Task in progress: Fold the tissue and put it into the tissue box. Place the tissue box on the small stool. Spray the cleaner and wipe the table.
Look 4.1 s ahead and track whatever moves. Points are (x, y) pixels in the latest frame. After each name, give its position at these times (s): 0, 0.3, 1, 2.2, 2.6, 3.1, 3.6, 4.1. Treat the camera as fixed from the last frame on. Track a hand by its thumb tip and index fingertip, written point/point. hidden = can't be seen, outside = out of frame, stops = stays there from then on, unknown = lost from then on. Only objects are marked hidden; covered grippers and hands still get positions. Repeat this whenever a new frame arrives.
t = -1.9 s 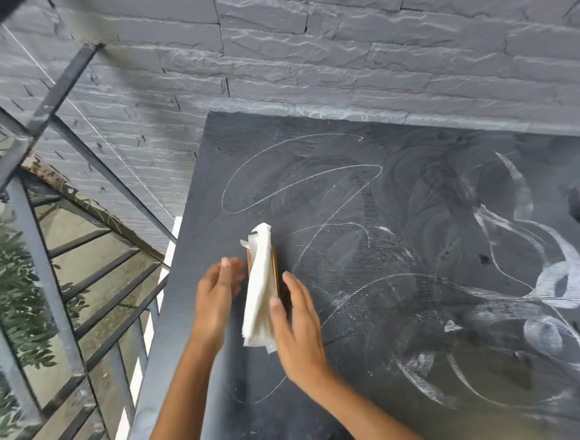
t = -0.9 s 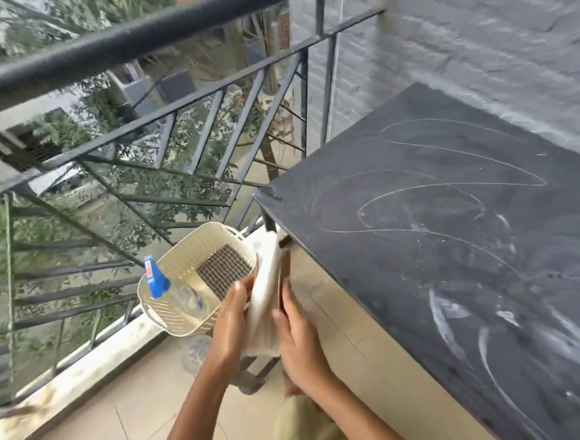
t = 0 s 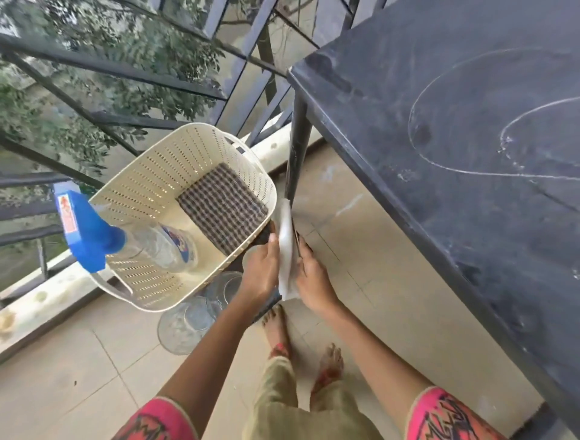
clear spray bottle with blue trigger head: (134, 241) (134, 241) (134, 241) (154, 163) (410, 267) (356, 322) (496, 229) outside
checkered cloth: (222, 207) (222, 207) (222, 207) (349, 107) hidden hidden hidden hidden
left hand: (269, 233)/(285, 253) (276, 240)/(295, 251) (156, 224)/(94, 208) (189, 121)/(180, 71) (549, 200)/(555, 148) (433, 247)/(426, 238) outside outside
right hand: (290, 259)/(296, 234) (297, 249)/(306, 225) (190, 225)/(205, 182) (409, 110)/(388, 83) unknown

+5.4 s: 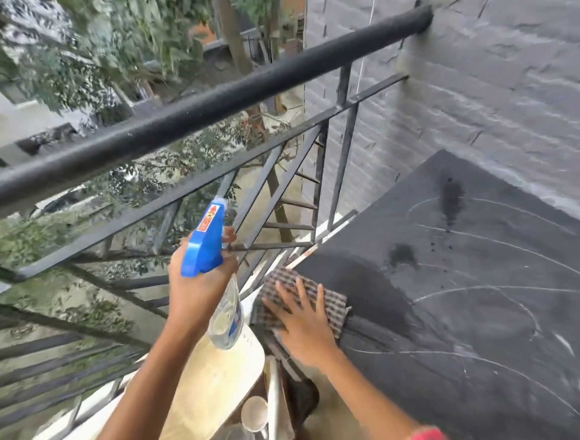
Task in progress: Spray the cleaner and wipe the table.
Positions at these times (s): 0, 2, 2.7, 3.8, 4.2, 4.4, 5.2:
clear spray bottle with blue trigger head: (217, 286) (348, 233) (412, 179) (440, 152) (445, 149) (451, 143) (448, 147)
checkered cloth: (300, 304) (398, 274) (456, 229) (455, 185) (481, 192) (451, 165) (497, 187)
left hand: (237, 258)/(234, 235) (353, 235)/(352, 229) (431, 179)/(431, 164) (450, 148)/(469, 130) (454, 146)/(474, 128) (464, 139)/(476, 125) (454, 145)/(477, 125)
right hand: (277, 332)/(267, 301) (393, 291)/(384, 257) (432, 238)/(428, 214) (426, 184)/(433, 170) (454, 187)/(458, 170) (427, 164)/(430, 150) (478, 189)/(482, 171)

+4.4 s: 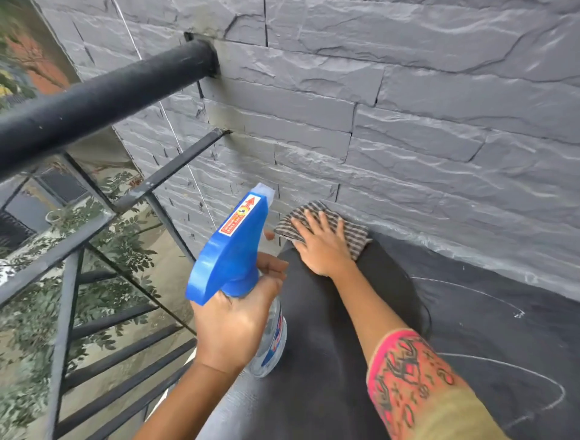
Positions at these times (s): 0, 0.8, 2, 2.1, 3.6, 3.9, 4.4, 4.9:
checkered cloth: (323, 232) (384, 251) (347, 326) (349, 308) outside outside outside outside
right hand: (292, 240)/(292, 217) (364, 259)/(360, 233) (324, 347)/(312, 309) (325, 328)/(313, 293) outside outside outside outside

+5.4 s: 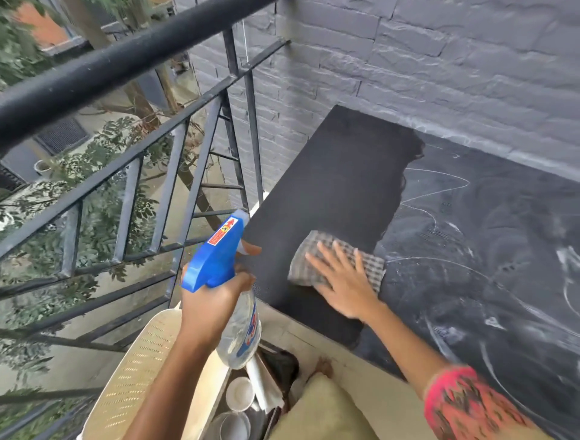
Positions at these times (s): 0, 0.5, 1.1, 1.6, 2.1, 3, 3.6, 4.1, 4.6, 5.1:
clear spray bottle with blue trigger head: (230, 298) (275, 355) outside outside (396, 282) (421, 127) (420, 98) stops
checkered cloth: (336, 263) (326, 320) outside outside outside (477, 188) (439, 154) (437, 149) (433, 167) (431, 147)
left hand: (249, 283)/(258, 254) (301, 330)/(294, 323) (376, 423)/(379, 425) (417, 378)/(404, 376) (440, 238)/(423, 240) (437, 113)/(456, 89) (431, 88)/(435, 72) (430, 90)/(440, 79) (427, 90)/(435, 73) (426, 91)/(434, 77)
right hand: (310, 279)/(309, 247) (322, 336)/(292, 309) outside outside outside (478, 187)/(487, 167) (421, 154)/(427, 136) (434, 151)/(433, 129) (419, 179)/(420, 157) (418, 147)/(421, 131)

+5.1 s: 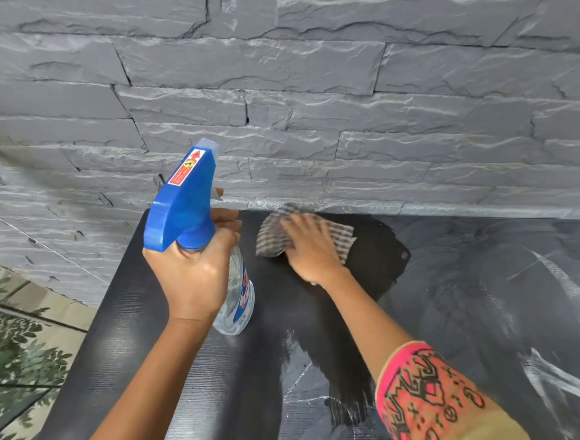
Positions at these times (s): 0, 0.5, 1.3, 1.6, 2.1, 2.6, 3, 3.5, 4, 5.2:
clear spray bottle with blue trigger head: (214, 256) (217, 255) (215, 255) (213, 254) (215, 256) outside outside outside outside outside
checkered cloth: (304, 236) (262, 231) (275, 228) (269, 238) (364, 243) (341, 309) (295, 392) (376, 262) (392, 345) outside
left hand: (226, 227)/(222, 206) (228, 226)/(226, 221) (228, 229)/(229, 217) (226, 231)/(226, 219) (224, 229)/(226, 208) (132, 390)/(134, 372) (133, 417)/(131, 405) (134, 427)/(140, 389) outside outside
right hand: (287, 244)/(281, 215) (251, 244)/(237, 219) (249, 230)/(244, 207) (246, 258)/(225, 240) (333, 252)/(332, 223) (321, 321)/(310, 281) (288, 428)/(248, 391) (351, 284)/(344, 249) (367, 360)/(356, 320) outside

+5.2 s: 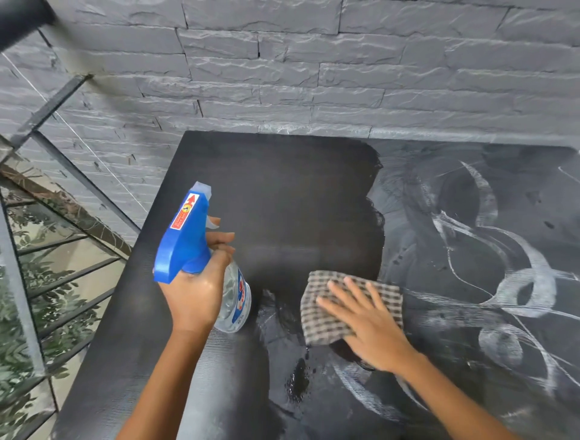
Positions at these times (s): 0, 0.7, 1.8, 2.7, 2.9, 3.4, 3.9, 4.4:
clear spray bottle with blue trigger head: (214, 269) (172, 406) (173, 407) (174, 413) (176, 420) outside outside outside
checkered cloth: (350, 307) (331, 395) (299, 386) outside (366, 399) outside outside outside
left hand: (220, 251)/(221, 233) (183, 363)/(191, 362) (187, 369)/(187, 359) (189, 370)/(184, 363) (197, 375)/(190, 356) outside outside outside
right hand: (344, 330)/(320, 296) (336, 419)/(297, 384) (277, 415)/(259, 374) outside/(279, 435) (351, 407)/(332, 368) outside outside outside

